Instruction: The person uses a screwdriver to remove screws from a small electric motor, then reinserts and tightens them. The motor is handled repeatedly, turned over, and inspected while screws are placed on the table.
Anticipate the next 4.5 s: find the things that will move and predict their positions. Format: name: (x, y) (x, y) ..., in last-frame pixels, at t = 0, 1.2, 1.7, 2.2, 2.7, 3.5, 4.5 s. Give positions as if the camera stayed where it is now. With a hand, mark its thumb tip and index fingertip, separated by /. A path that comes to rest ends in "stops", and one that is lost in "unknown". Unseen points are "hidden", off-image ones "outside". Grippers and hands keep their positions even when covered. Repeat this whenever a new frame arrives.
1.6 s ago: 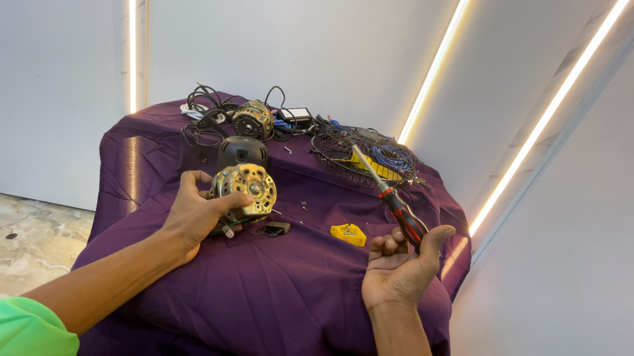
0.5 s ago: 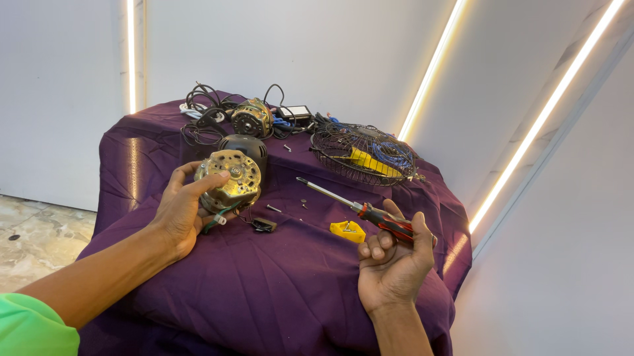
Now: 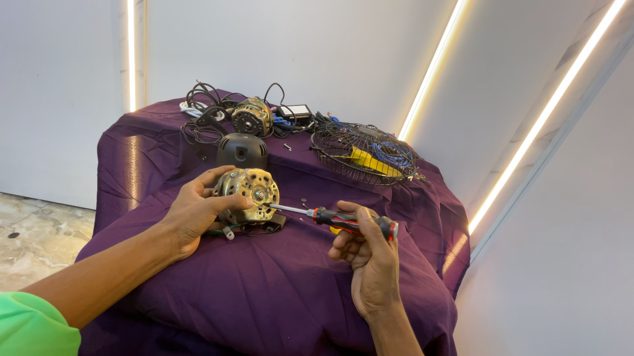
brass electric motor with green wires: (247, 197) (232, 181) (244, 193) (249, 193) (250, 191) (273, 184) (273, 184)
red and black screwdriver: (332, 218) (299, 215) (386, 234) (383, 234) (381, 246) (440, 259) (367, 213)
left hand: (247, 204)/(237, 169) (223, 175)/(219, 158) (241, 191)/(230, 167) (257, 193)/(234, 165) (294, 275)/(314, 232) (149, 265)/(124, 219) (298, 224)/(298, 202)
right hand: (369, 212)/(342, 208) (278, 204)/(281, 192) (363, 209)/(373, 214) (367, 216)/(372, 226) (365, 231)/(365, 238) (414, 236)/(426, 246) (331, 221)/(368, 207)

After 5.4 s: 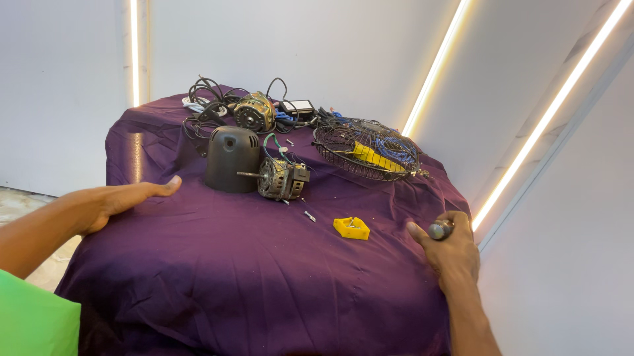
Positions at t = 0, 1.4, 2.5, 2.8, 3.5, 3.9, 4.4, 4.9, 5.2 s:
red and black screwdriver: (441, 229) (479, 278) (503, 302) (491, 309) (475, 285) (471, 286) (509, 230) (415, 174) (416, 176)
wire fan cage with yellow blades: (367, 150) (367, 150) (367, 150) (367, 150) (367, 150) (367, 150) (367, 150) (367, 150) (359, 168)
table covered in purple cloth: (277, 247) (272, 251) (269, 251) (258, 261) (260, 256) (269, 252) (265, 250) stops
left hand: (177, 184)/(162, 214) (129, 216)/(128, 250) (118, 217)/(118, 255) (107, 221)/(109, 260) (92, 219)/(99, 258) (123, 204)/(117, 232) (121, 197)/(116, 225) (172, 176)/(156, 161) (246, 220)/(238, 180)
right hand: (409, 228)/(441, 226) (454, 271)/(445, 281) (475, 289)/(473, 291) (467, 297)/(462, 301) (449, 280)/(438, 283) (444, 274)/(442, 289) (483, 211)/(498, 215) (387, 159)/(430, 177) (379, 161)/(426, 180)

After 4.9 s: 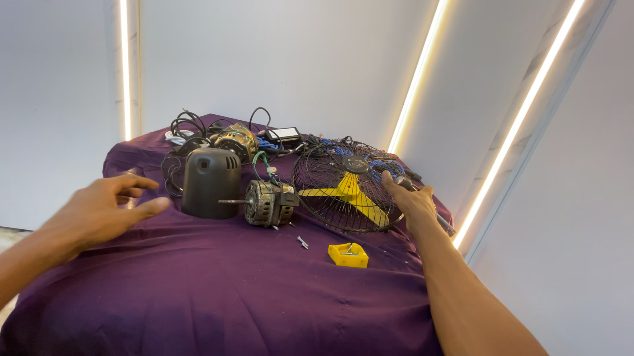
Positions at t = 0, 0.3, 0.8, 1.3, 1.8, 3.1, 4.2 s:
red and black screwdriver: (408, 187) (409, 189) (415, 180) (438, 153) (445, 223) (412, 228) (406, 230)
wire fan cage with yellow blades: (349, 188) (348, 186) (342, 159) (337, 172) stops
left hand: (166, 204)/(150, 190) (241, 244)/(233, 205) (239, 250)/(232, 243) (234, 249)/(228, 242) (240, 256)/(234, 247) (329, 263)/(337, 236) (344, 265)/(335, 252)
right hand: (379, 174)/(423, 189) (371, 176)/(420, 193) (392, 163)/(416, 186) (423, 132)/(419, 147) (487, 203)/(440, 219) (454, 201)/(409, 225) (431, 202)/(400, 226)

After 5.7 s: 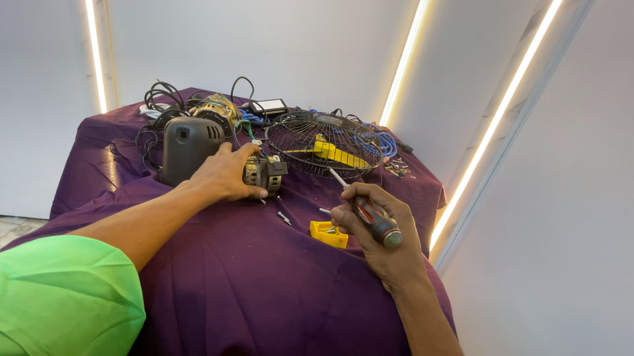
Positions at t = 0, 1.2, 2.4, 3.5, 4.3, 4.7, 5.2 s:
brass electric motor with green wires: (262, 174) (244, 190) (230, 167) (230, 186) stops
red and black screwdriver: (368, 211) (374, 208) (374, 208) (280, 178) (269, 179) (271, 184) (299, 184)
long silver screw: (326, 211) (330, 208) (330, 207) (255, 190) hidden hidden hidden
left hand: (265, 196)/(256, 148) (228, 154)/(223, 176) (227, 142)/(220, 154) (223, 194)/(216, 158) (234, 200)/(223, 158) (231, 201)/(223, 156) (243, 204)/(215, 166)
right hand: (331, 212)/(340, 199) (338, 211)/(348, 195) (339, 211)/(347, 194) (258, 186)/(265, 158) (265, 190)/(272, 166) (273, 188)/(276, 168) (268, 190)/(286, 177)

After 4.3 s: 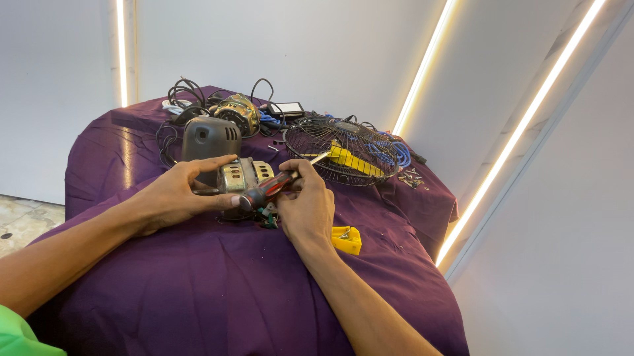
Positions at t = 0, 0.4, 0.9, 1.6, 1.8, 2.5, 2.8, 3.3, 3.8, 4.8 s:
brass electric motor with green wires: (244, 184) (245, 184) (245, 185) (248, 187) (247, 187) (251, 189) (250, 189) (250, 189) (240, 198) (238, 198)
red and black screwdriver: (279, 181) (281, 186) (308, 189) (306, 186) (306, 184) (299, 186) (301, 186) (309, 181) (309, 179) (407, 209)
left hand: (243, 200)/(236, 157) (240, 200)/(236, 155) (251, 204)/(227, 164) (264, 200)/(226, 169) (264, 201)/(229, 160) (260, 206)/(253, 170) (261, 204)/(254, 170) (259, 208)/(252, 169) (257, 205)/(273, 182) (253, 214)/(261, 188)
right hand: (274, 192)/(283, 169) (283, 190)/(287, 171) (277, 192)/(296, 180) (280, 184)/(293, 167) (279, 186)/(294, 169) (280, 188)/(294, 169) (277, 187)/(290, 164) (284, 175)/(290, 170) (283, 165)/(285, 169) (386, 184)/(391, 181)

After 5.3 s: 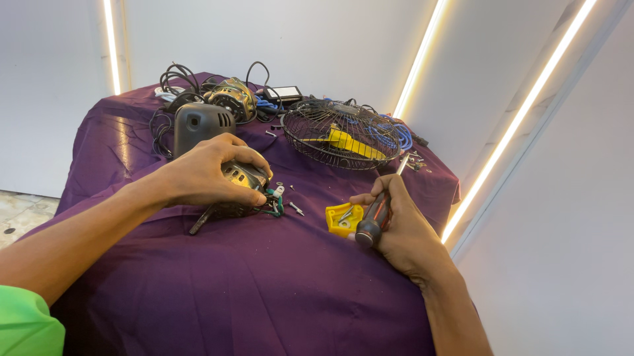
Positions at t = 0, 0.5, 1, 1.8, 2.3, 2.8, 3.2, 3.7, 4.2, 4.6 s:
red and black screwdriver: (378, 208) (376, 198) (369, 206) (420, 191) (415, 192) (435, 193) (432, 193) (433, 196) (430, 195) (414, 191)
right hand: (348, 236)/(370, 198) (338, 233)/(373, 187) (337, 233)/(365, 197) (450, 167)/(402, 190) (437, 165)/(394, 193) (475, 171)/(414, 191) (467, 169)/(411, 192) (471, 170)/(417, 194) (461, 167)/(412, 193) (425, 165)/(396, 191)

